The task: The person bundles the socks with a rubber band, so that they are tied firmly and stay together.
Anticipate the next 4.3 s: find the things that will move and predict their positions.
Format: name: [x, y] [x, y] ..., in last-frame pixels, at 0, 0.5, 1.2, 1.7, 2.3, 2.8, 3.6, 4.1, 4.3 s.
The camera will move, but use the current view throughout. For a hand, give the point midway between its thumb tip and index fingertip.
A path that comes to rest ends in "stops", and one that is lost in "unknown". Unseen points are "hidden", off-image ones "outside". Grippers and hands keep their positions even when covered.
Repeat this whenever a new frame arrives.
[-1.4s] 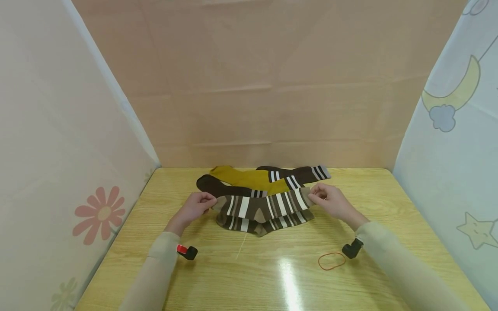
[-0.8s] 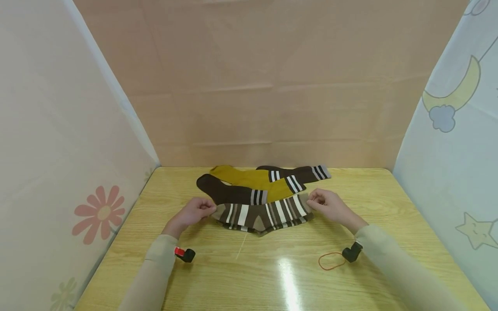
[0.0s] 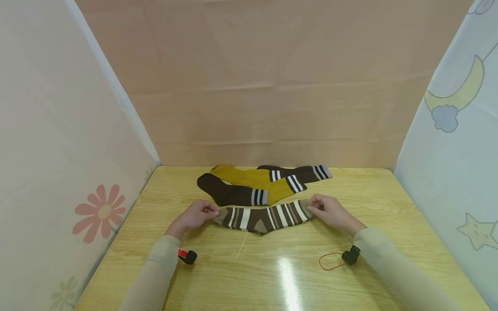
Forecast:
left hand: [220, 216] [220, 217] [220, 218] [220, 219] [220, 219] [220, 217] [207, 192] [201, 182] [202, 181]
right hand: [314, 210] [313, 211] [312, 208] [312, 207] [311, 207] [311, 195] [280, 195] [274, 196] [272, 195]

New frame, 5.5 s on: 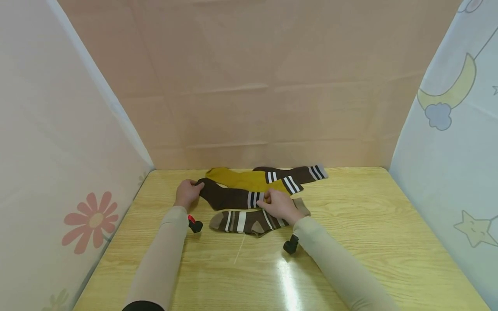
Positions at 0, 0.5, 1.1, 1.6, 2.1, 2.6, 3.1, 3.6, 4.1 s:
right hand: [264, 202] [264, 199] [264, 203] [265, 207] [264, 206] [265, 203] [270, 196] [274, 193] [280, 193]

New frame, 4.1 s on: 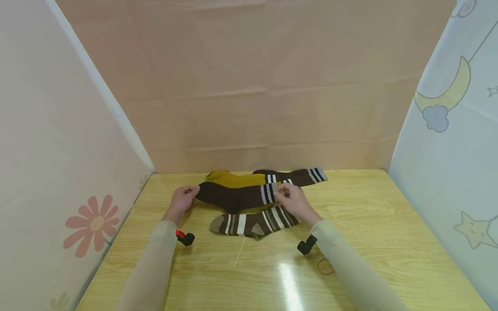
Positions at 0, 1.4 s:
dark brown sock with grey cuff stripes: [236, 199] [247, 203]
left hand: [201, 190] [207, 201]
right hand: [279, 195] [293, 195]

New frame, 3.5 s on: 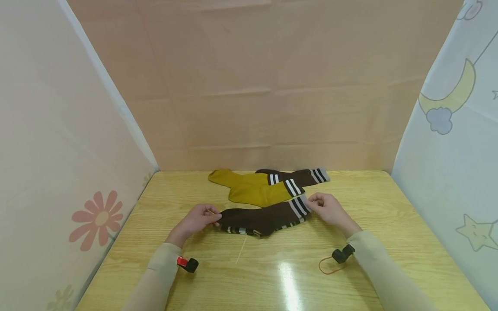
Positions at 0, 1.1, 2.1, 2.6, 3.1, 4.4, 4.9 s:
left hand: [223, 218] [223, 217] [223, 218] [223, 220] [224, 221] [229, 204] [244, 191]
right hand: [312, 205] [310, 209] [311, 211] [311, 212] [311, 212] [318, 203] [323, 194]

